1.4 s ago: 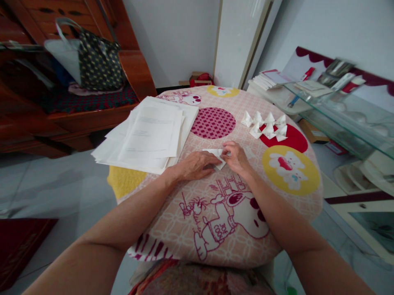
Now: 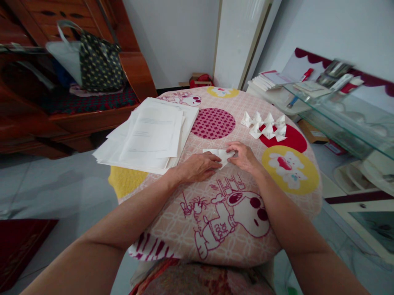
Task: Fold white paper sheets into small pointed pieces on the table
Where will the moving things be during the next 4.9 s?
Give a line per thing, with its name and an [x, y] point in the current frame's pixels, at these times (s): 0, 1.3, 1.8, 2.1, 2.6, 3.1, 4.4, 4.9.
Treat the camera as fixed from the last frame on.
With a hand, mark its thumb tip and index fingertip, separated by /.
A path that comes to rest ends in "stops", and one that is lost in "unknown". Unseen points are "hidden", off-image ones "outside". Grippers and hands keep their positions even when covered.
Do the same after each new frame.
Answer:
right hand: [230, 159]/[226, 154] [235, 153]/[229, 153] [241, 152]/[231, 150] [239, 152]/[232, 150] [235, 149]/[233, 146] [235, 150]/[233, 147] [229, 151]/[226, 155] [231, 154]/[227, 156]

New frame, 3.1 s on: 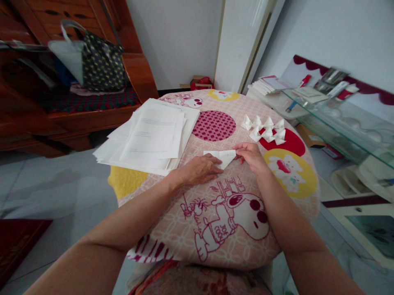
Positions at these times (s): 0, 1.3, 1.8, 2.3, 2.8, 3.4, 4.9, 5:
left hand: [215, 176]/[223, 173] [213, 177]/[224, 169] [214, 177]/[224, 169] [214, 166]/[214, 168] [210, 156]/[216, 153] [210, 155]/[217, 154] [218, 169]/[218, 163] [218, 169]/[218, 163]
right hand: [236, 152]/[233, 150] [229, 154]/[226, 157] [231, 157]/[227, 159] [228, 158]/[225, 163] [229, 158]/[227, 164] [223, 156]/[222, 161] [227, 155]/[226, 155] [225, 156]/[225, 156]

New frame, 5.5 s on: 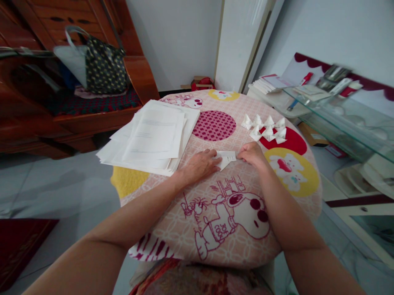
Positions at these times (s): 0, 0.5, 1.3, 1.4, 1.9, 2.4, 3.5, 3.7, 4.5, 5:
small folded white paper: [225, 159] [220, 160] [220, 161] [220, 161] [221, 159] [224, 149] [219, 159] stops
left hand: [218, 168]/[218, 163] [212, 161]/[208, 164] [211, 160]/[212, 157] [211, 163]/[210, 160] [212, 158]/[214, 155] [211, 150]/[217, 149] [208, 161]/[209, 165] [207, 159]/[208, 163] stops
right hand: [238, 157]/[239, 158] [228, 159]/[228, 159] [230, 160]/[231, 157] [230, 161]/[231, 156] [229, 156]/[233, 157] [234, 150]/[234, 152] [230, 166]/[235, 172] [230, 163]/[233, 168] [229, 162]/[229, 165] [229, 162]/[230, 165]

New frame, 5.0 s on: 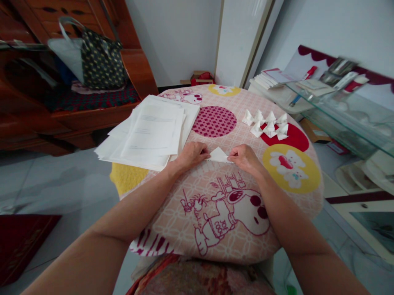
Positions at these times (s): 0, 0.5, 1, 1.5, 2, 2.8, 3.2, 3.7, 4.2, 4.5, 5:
left hand: [207, 155]/[205, 157] [216, 162]/[225, 163] [213, 162]/[224, 165] [213, 162]/[223, 165] [212, 160]/[222, 164] [207, 158]/[214, 155] [201, 156]/[213, 152] [212, 158]/[214, 152] [215, 139]/[213, 134] [224, 159]/[223, 153] [224, 158]/[220, 154]
right hand: [229, 158]/[230, 162] [233, 157]/[233, 157] [229, 160]/[227, 161] [234, 163]/[233, 163] [226, 159]/[224, 160] [224, 161]/[223, 161] [224, 161]/[223, 160] [223, 153]/[224, 156] [231, 156]/[237, 161] [231, 159]/[237, 168] [232, 160]/[237, 168]

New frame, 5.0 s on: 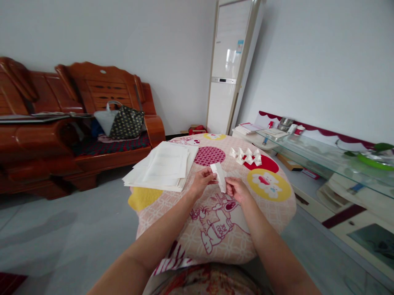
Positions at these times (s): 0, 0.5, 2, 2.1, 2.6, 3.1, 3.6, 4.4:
left hand: [218, 175]/[216, 175] [220, 176]/[218, 175] [222, 178]/[219, 177] [222, 177]/[219, 177] [217, 175]/[214, 176] [214, 177]/[214, 175] [212, 168]/[209, 171] [219, 177]/[215, 180]
right hand: [225, 179]/[230, 186] [224, 181]/[227, 185] [222, 177]/[228, 185] [222, 178]/[228, 185] [219, 181]/[223, 188] [222, 180]/[222, 183] [221, 179]/[224, 186] [221, 177]/[217, 175]

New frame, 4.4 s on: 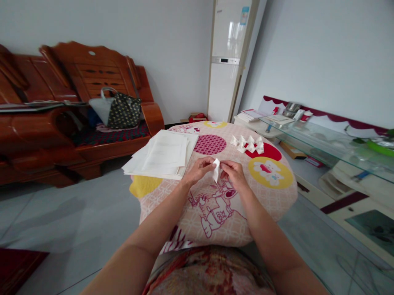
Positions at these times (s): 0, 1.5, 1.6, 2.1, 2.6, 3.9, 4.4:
small folded white paper: [217, 169] [218, 174] [218, 175] [218, 176] [219, 177] [217, 175] [223, 169]
left hand: [218, 166]/[215, 168] [223, 174]/[218, 168] [222, 172]/[218, 167] [218, 169]/[214, 171] stops
right hand: [221, 165]/[217, 164] [222, 170]/[222, 172] [222, 169]/[222, 172] [221, 168]/[222, 172] [220, 169]/[222, 172] [222, 164]/[223, 172] [230, 161]/[232, 166]

